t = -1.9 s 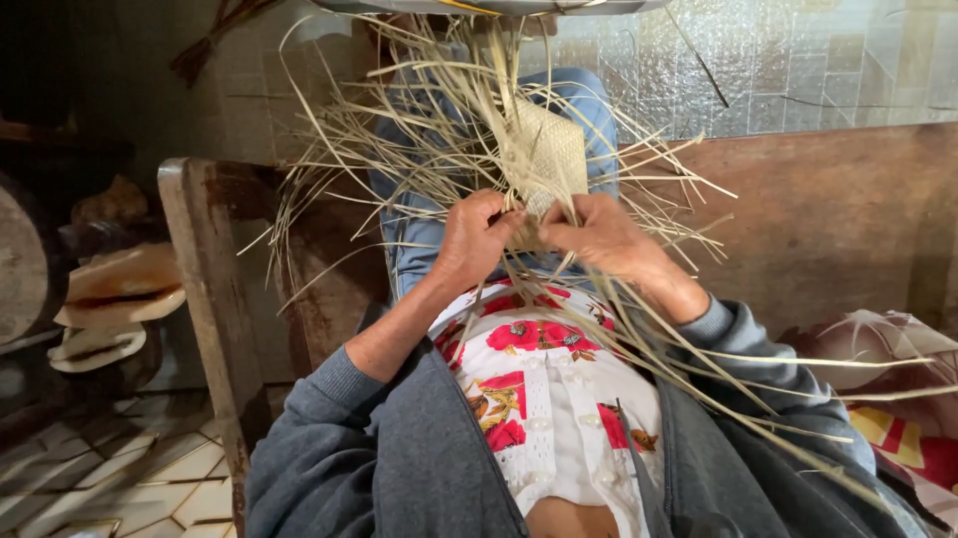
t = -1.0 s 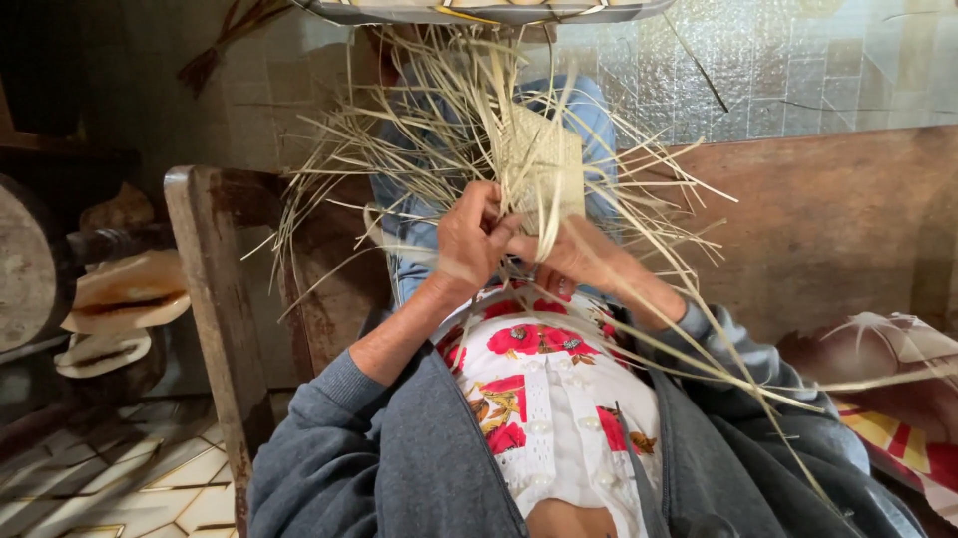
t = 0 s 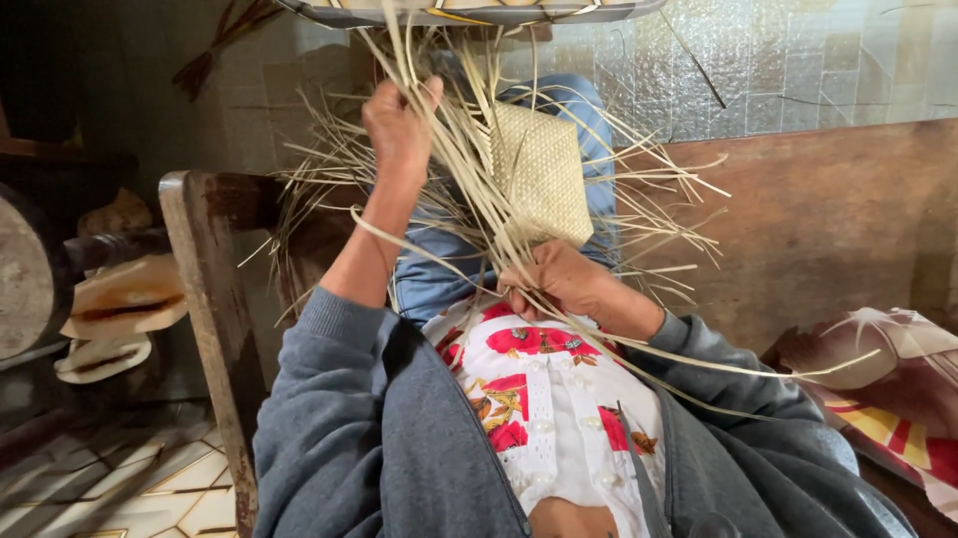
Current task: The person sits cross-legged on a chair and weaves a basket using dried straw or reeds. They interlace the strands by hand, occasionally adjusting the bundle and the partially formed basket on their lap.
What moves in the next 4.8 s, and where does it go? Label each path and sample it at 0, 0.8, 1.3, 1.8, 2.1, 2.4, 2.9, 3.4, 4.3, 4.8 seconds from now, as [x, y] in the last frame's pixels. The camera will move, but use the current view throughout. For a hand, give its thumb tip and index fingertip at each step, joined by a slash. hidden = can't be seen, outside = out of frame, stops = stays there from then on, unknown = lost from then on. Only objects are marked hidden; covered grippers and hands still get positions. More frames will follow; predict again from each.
partially woven straw basket with loose strands: [536, 179] [530, 181] [530, 179] [528, 174] [522, 178] [524, 180] [523, 180] [525, 175] [518, 178] [515, 176]
left hand: [439, 86]/[433, 93] [505, 202]/[502, 214] [503, 202]/[488, 219] [494, 197]/[485, 219] [494, 199]/[487, 219] [497, 205]/[495, 216] [488, 188]/[476, 223] [544, 330]/[547, 312] [479, 238]/[475, 240] [476, 228]/[476, 222]
right hand: [499, 274]/[506, 291] [560, 247]/[574, 215] [502, 237]/[481, 262] [560, 239]/[555, 246] [496, 195]/[498, 180] [511, 182]/[516, 188] [429, 348]/[413, 346] [515, 234]/[530, 224] [504, 247]/[517, 237] [461, 205]/[464, 196]

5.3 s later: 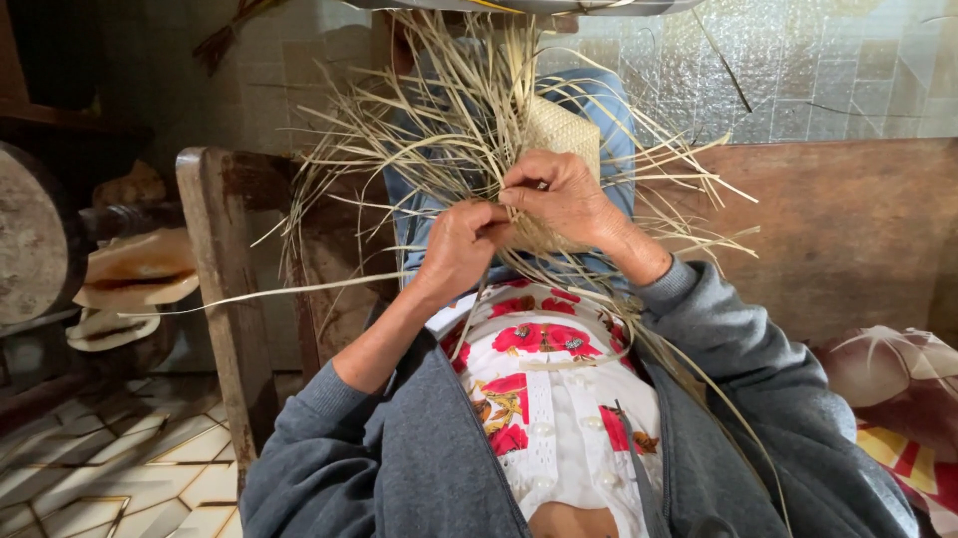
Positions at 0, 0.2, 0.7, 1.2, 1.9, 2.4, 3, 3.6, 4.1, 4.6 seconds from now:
left hand: [509, 230]/[514, 223] [502, 225]/[507, 216] [510, 228]/[510, 229] [517, 232]/[518, 228] [523, 240]/[518, 231] [518, 222]/[516, 225] [515, 217]/[515, 225] [522, 226]/[523, 227] [525, 224]/[529, 228] [528, 216]/[524, 228]
right hand: [498, 197]/[499, 188] [507, 241]/[512, 235] [532, 233]/[540, 228] [527, 251]/[535, 244] [538, 214]/[529, 203] [540, 233]/[537, 228] [550, 243]/[563, 274] [551, 222]/[541, 212] [547, 214]/[546, 203] [530, 242]/[543, 235]

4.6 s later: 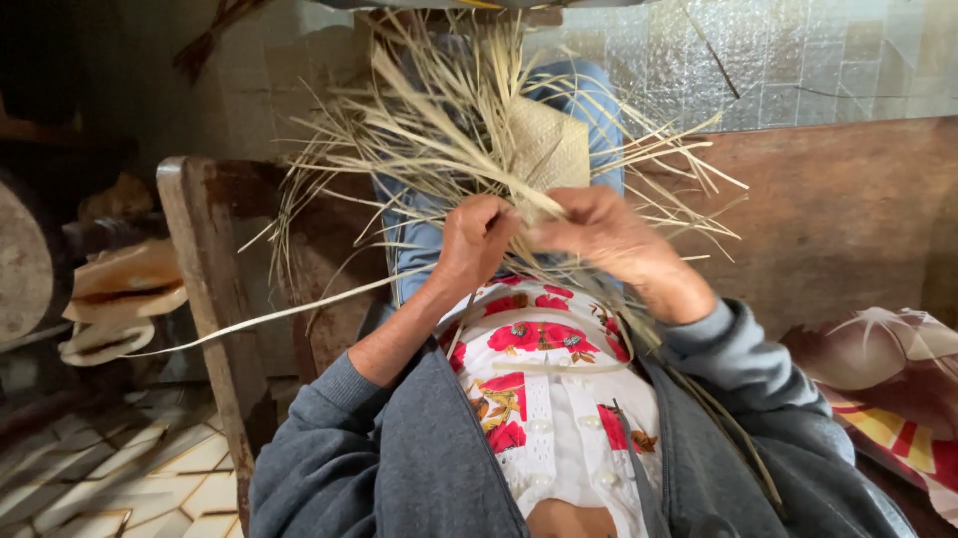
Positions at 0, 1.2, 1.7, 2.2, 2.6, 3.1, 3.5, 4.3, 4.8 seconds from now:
left hand: [512, 211]/[510, 223] [515, 217]/[502, 226] [514, 203]/[504, 223] [516, 201]/[498, 217] [495, 181]/[497, 181] [468, 194]/[457, 210] [508, 213]/[487, 236] [520, 209]/[482, 244] [501, 209]/[484, 226]
right hand: [513, 237]/[526, 229] [516, 207]/[516, 192] [536, 248]/[532, 242] [555, 216]/[540, 233] [519, 262]/[538, 279] [514, 270]/[529, 284] [563, 307]/[537, 325] [513, 284]/[507, 277] [514, 248]/[506, 241]

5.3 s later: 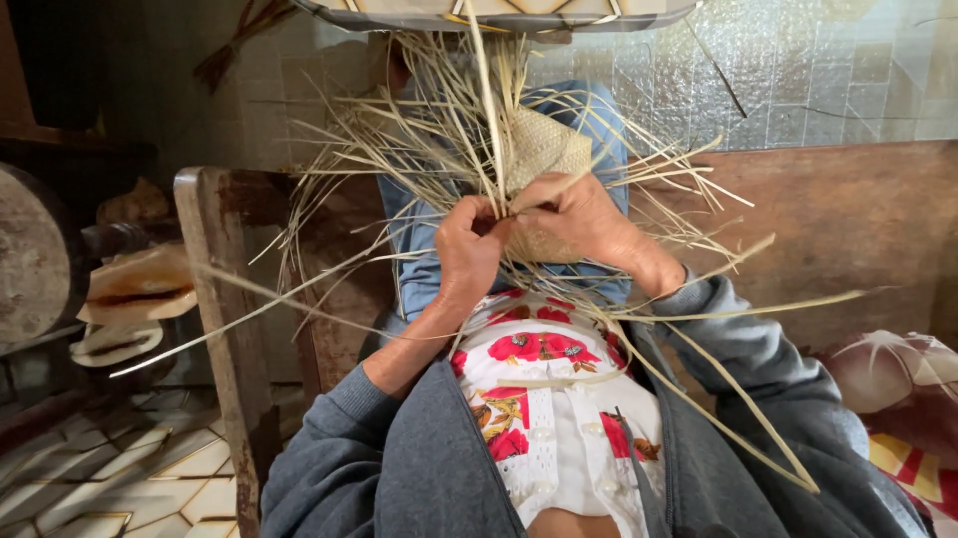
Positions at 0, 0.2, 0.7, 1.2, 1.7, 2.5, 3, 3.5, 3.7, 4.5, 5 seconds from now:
left hand: [515, 221]/[500, 215] [509, 215]/[495, 230] [511, 260]/[492, 264] [516, 224]/[484, 229] [506, 225]/[494, 235] [498, 238]/[498, 230] [490, 237]/[502, 228] [501, 232]/[506, 232] [501, 230]/[507, 227] [512, 241]/[512, 235] [510, 236]/[508, 238]
right hand: [515, 220]/[506, 211] [502, 229]/[498, 219] [533, 236]/[541, 219] [520, 254]/[533, 247] [522, 255]/[530, 249] [491, 226]/[489, 213] [489, 208]/[498, 204] [518, 242]/[523, 237] [524, 251]/[541, 252] [525, 217]/[510, 207] [503, 258]/[512, 258]

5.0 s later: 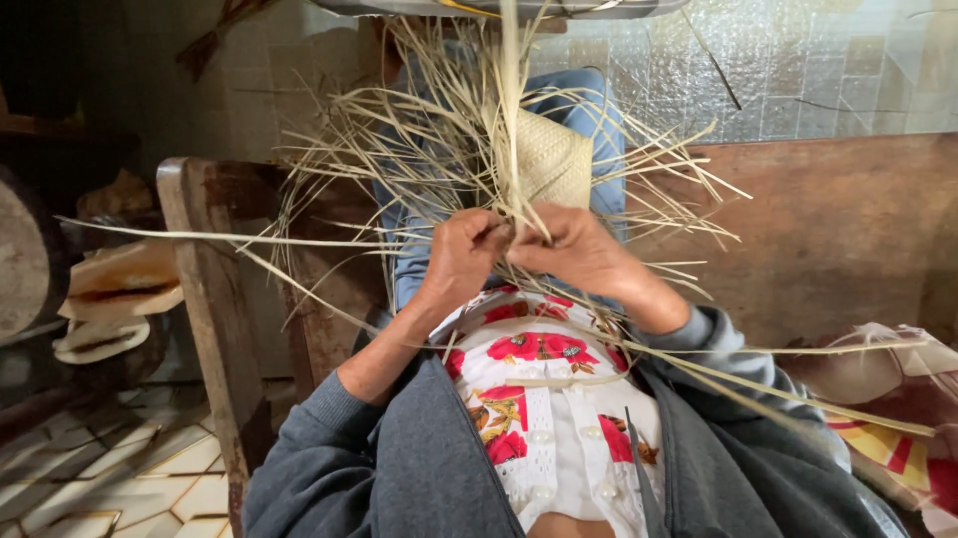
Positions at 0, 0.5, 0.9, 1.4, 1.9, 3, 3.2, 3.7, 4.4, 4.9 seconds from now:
left hand: [508, 232]/[506, 234] [511, 230]/[508, 234] [508, 241]/[505, 237] [510, 226]/[505, 234] [518, 227]/[511, 231] [513, 214]/[503, 205] [519, 218]/[519, 202] [431, 85]/[433, 82] [508, 227]/[498, 234] [506, 221]/[495, 239]
right hand: [501, 256]/[511, 257] [521, 251]/[537, 243] [540, 216]/[525, 203] [517, 227]/[521, 210] [536, 245]/[549, 263] [505, 294]/[516, 237] [538, 278]/[544, 273] [539, 277]/[542, 279] [530, 238]/[529, 230] [523, 208]/[528, 221]

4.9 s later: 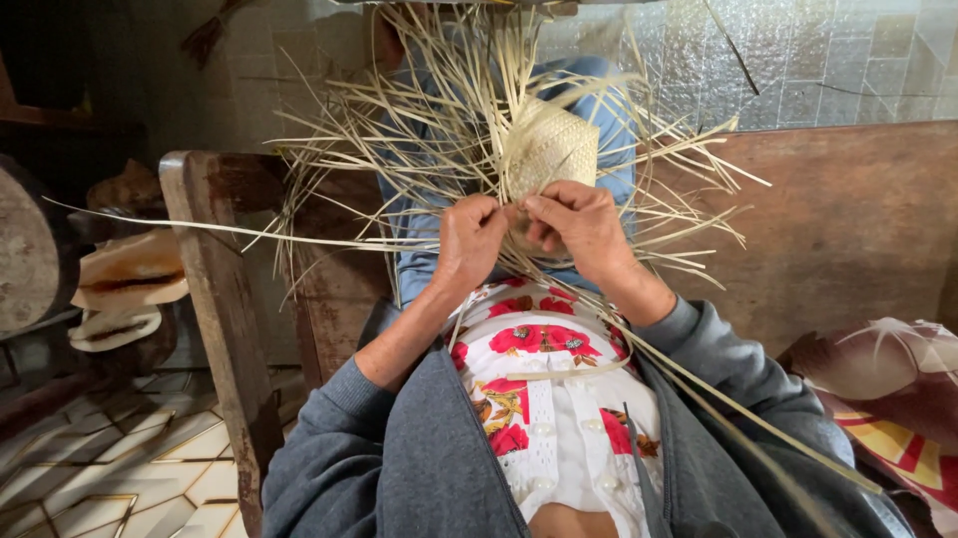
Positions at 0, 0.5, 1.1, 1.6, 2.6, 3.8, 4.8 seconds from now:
left hand: [509, 211]/[498, 229] [509, 200]/[500, 215] [533, 251]/[537, 254] [500, 225]/[496, 222] [500, 226]/[504, 223] [506, 227]/[509, 219] [513, 221]/[514, 225]
right hand: [527, 198]/[531, 212] [470, 297]/[454, 287] [524, 255]/[538, 253] [520, 252]/[534, 251] [493, 201]/[500, 199] [520, 247]/[522, 238] [516, 252]/[523, 244]

